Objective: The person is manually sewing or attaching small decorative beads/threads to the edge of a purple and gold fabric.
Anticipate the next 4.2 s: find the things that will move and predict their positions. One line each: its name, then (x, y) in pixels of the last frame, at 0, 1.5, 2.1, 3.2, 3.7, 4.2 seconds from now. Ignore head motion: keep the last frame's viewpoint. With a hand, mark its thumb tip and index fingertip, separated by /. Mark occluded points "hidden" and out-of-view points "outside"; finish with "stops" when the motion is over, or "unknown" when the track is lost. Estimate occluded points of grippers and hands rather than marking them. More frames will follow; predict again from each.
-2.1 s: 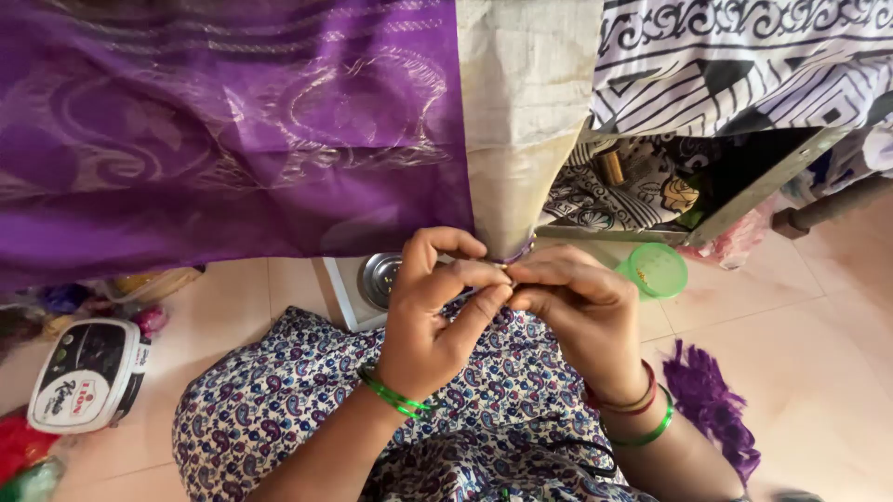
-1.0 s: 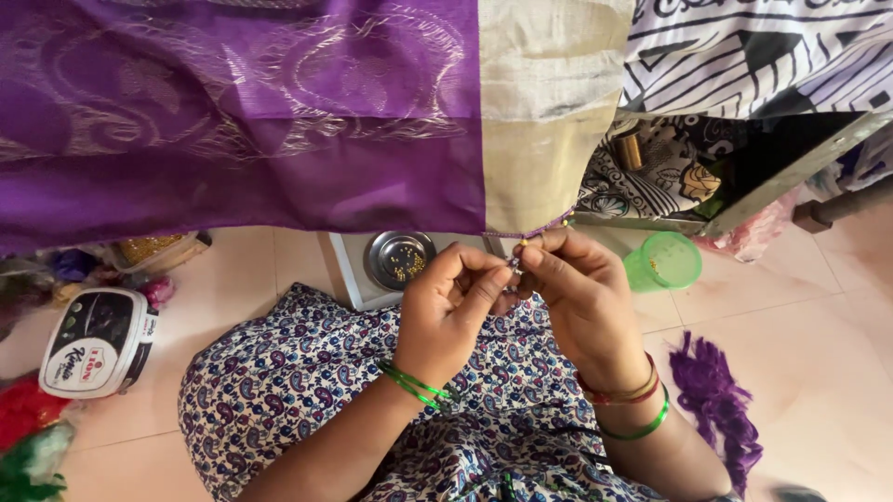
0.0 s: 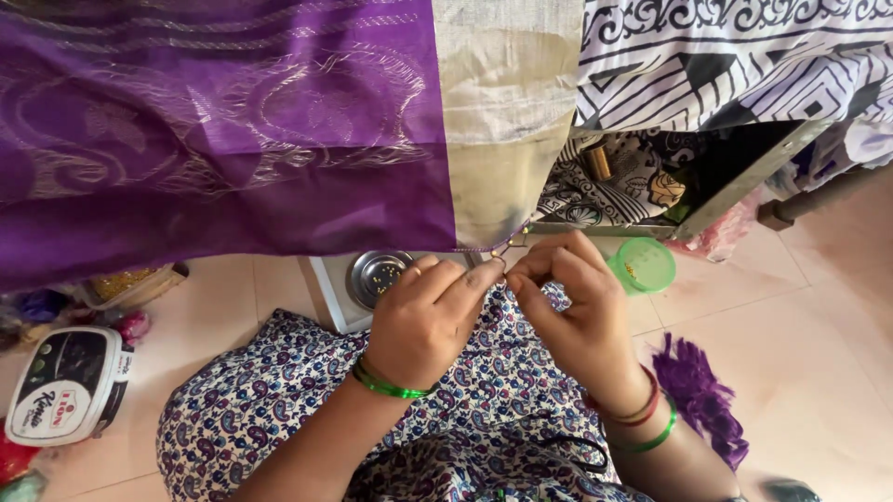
left hand: (482, 285)/(497, 257) (496, 296)/(492, 286) (477, 284)/(474, 286) (484, 290)/(479, 282) (466, 276)/(459, 268) (487, 290)/(484, 280)
right hand: (517, 283)/(522, 278) (509, 288)/(512, 279) (533, 269)/(524, 269) (503, 278)/(506, 258) (490, 277)/(479, 254) (499, 299)/(503, 275)

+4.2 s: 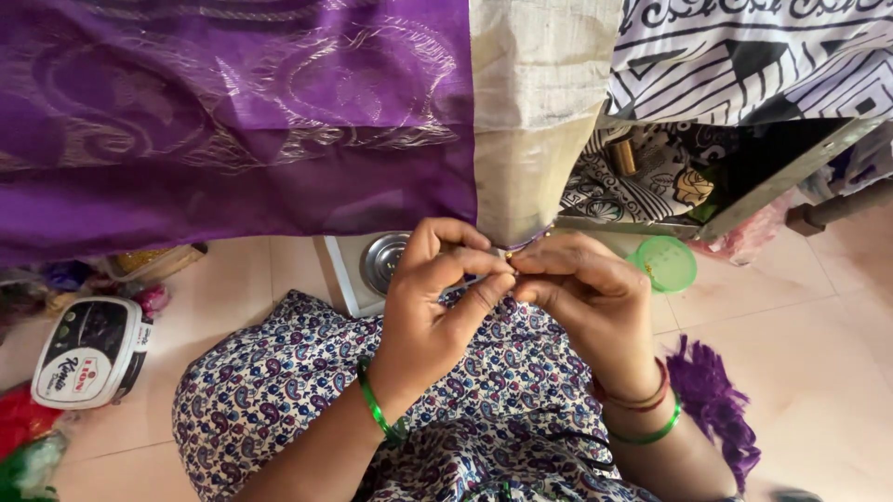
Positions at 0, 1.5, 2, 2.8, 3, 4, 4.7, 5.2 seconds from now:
black-handled metal scissors: hidden hidden (599, 400) (589, 350) (570, 402) (520, 413) stops
left hand: (508, 280)/(506, 270) (485, 229)/(483, 231) (490, 238)/(486, 238) (472, 258)/(466, 260) (469, 264)/(463, 261) unknown
right hand: (518, 290)/(524, 266) (592, 493)/(580, 458) (610, 449)/(612, 425) (583, 401)/(605, 379) (587, 456)/(597, 426) (545, 362)/(540, 358) (549, 344)/(544, 338) (527, 371)/(530, 369)

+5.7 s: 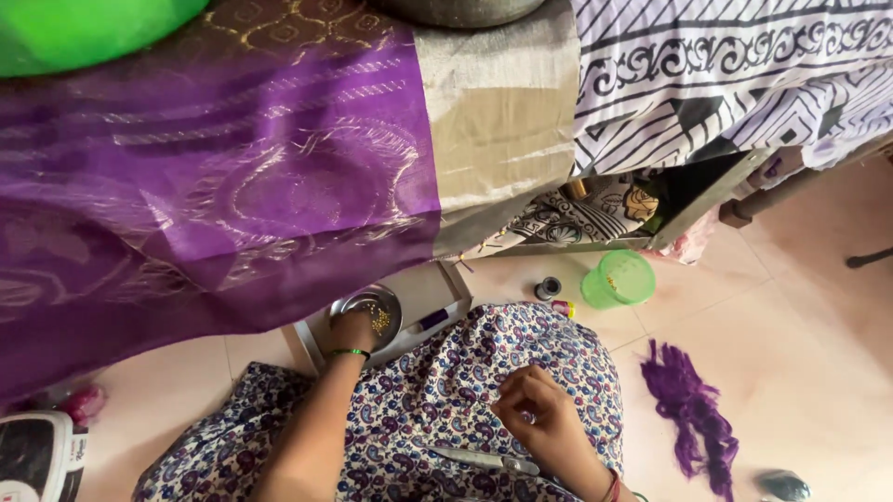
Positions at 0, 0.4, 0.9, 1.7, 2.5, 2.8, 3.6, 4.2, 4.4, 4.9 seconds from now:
left hand: (365, 326)/(365, 321) (365, 319)/(364, 315) (378, 313)/(382, 311) (422, 403)/(423, 394) (425, 407)/(426, 398) (426, 411)/(426, 399) (428, 408)/(429, 401) (426, 411)/(431, 396) (426, 412)/(433, 397) (432, 408)/(445, 390)
right hand: (495, 411)/(506, 411) (500, 411)/(504, 410) (489, 400)/(488, 396) (461, 422)/(448, 413) (466, 427)/(453, 421) (465, 426)/(454, 419) (465, 429)/(457, 424) (466, 427)/(456, 422) (467, 426)/(457, 420) (469, 420)/(462, 413)

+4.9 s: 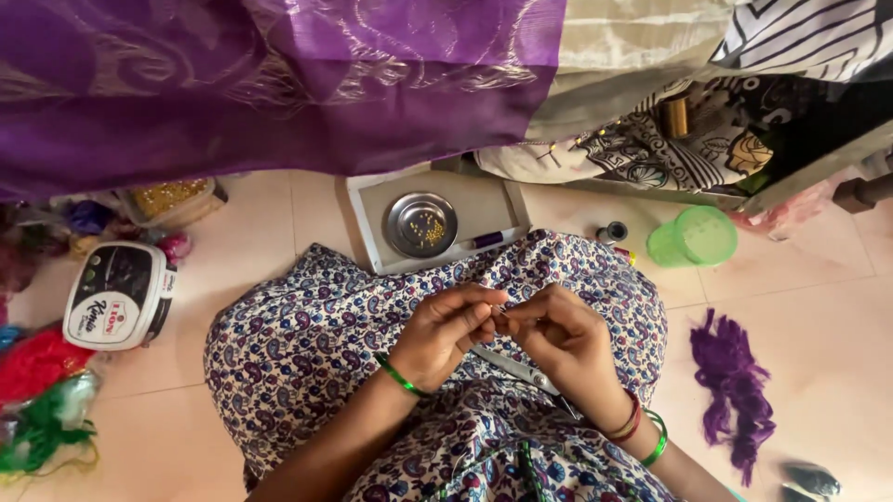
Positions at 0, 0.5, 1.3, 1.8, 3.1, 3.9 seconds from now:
purple and gold saree fabric: (393, 63) (393, 63) (393, 63) (371, 38) (362, 51) (365, 46)
needle with purple thread: (504, 308) (497, 306) (504, 322) (635, 210) (537, 213) (541, 211)
left hand: (483, 311)/(498, 297) (479, 310)/(493, 294) (500, 339)/(501, 335) (505, 164)/(501, 184) (521, 206)/(523, 226) (529, 197)/(532, 223)
right hand: (518, 326)/(513, 319) (514, 325)/(508, 315) (511, 335)/(509, 327) (688, 192)/(676, 185) (540, 214)/(542, 202) (551, 219)/(569, 202)

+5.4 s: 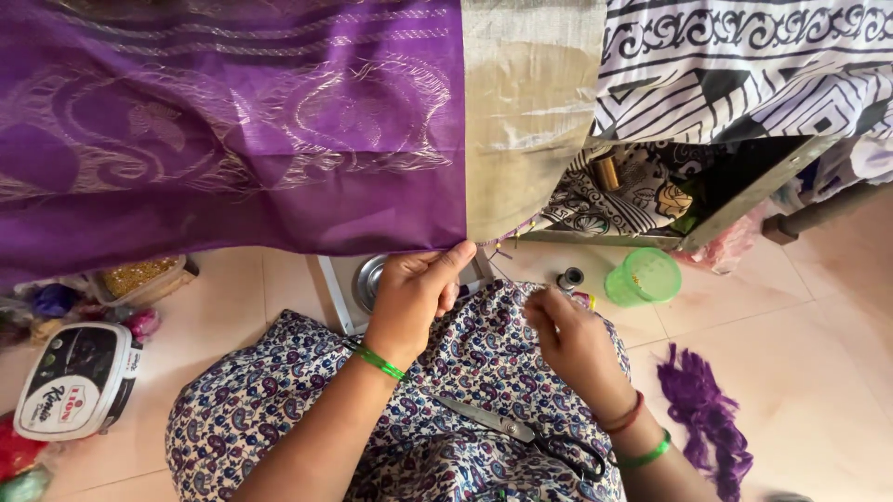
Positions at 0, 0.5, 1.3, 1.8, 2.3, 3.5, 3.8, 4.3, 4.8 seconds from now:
needle with purple thread: (522, 289) (594, 344) (631, 345) hidden hidden (466, 318) (466, 324) (452, 329) (478, 312)
small gold bead: hidden hidden hidden hidden hidden (458, 332) (460, 334) (448, 328) (438, 322)
left hand: (464, 250)/(462, 283) (485, 251)/(495, 249) (494, 249)/(505, 248) (492, 244)/(504, 243) (467, 258)/(468, 255) (453, 340)/(450, 332) (458, 343)/(454, 336) (453, 340)/(453, 332) (431, 333)/(446, 334)
right hand: (532, 310)/(535, 304) (620, 354)/(619, 356) (658, 365)/(653, 358) (668, 407)/(659, 409) (632, 355)/(622, 325) (500, 331)/(469, 318) (500, 335)/(471, 320) (485, 350)/(456, 335) (529, 337)/(513, 322)

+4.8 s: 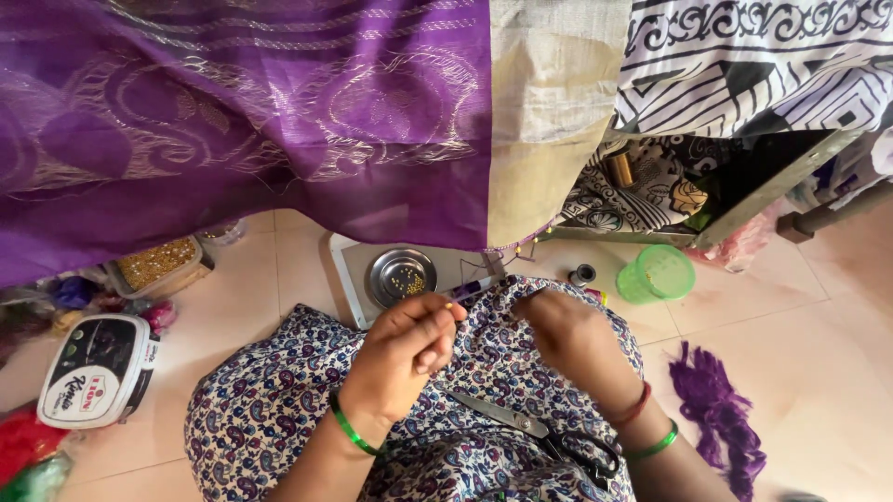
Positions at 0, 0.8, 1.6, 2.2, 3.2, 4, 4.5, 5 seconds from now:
needle with purple thread: (488, 297) (476, 348) (497, 242) (504, 264) hidden (500, 269) stops
small gold bead: (449, 305) (473, 347) (477, 243) (501, 254) hidden (497, 250) hidden hidden
left hand: (443, 316)/(458, 318) (466, 352)/(473, 352) (460, 258)/(478, 264) (492, 280)/(498, 267) (473, 263)/(469, 257) (492, 289)/(488, 284) (498, 286)/(492, 280) (478, 270)/(475, 273)
right hand: (538, 323)/(522, 308) (479, 367)/(475, 370) (557, 298)/(556, 279) (509, 271)/(509, 258) (488, 268)/(483, 255) (512, 286)/(511, 280) (516, 284)/(512, 275) (539, 258)/(527, 260)

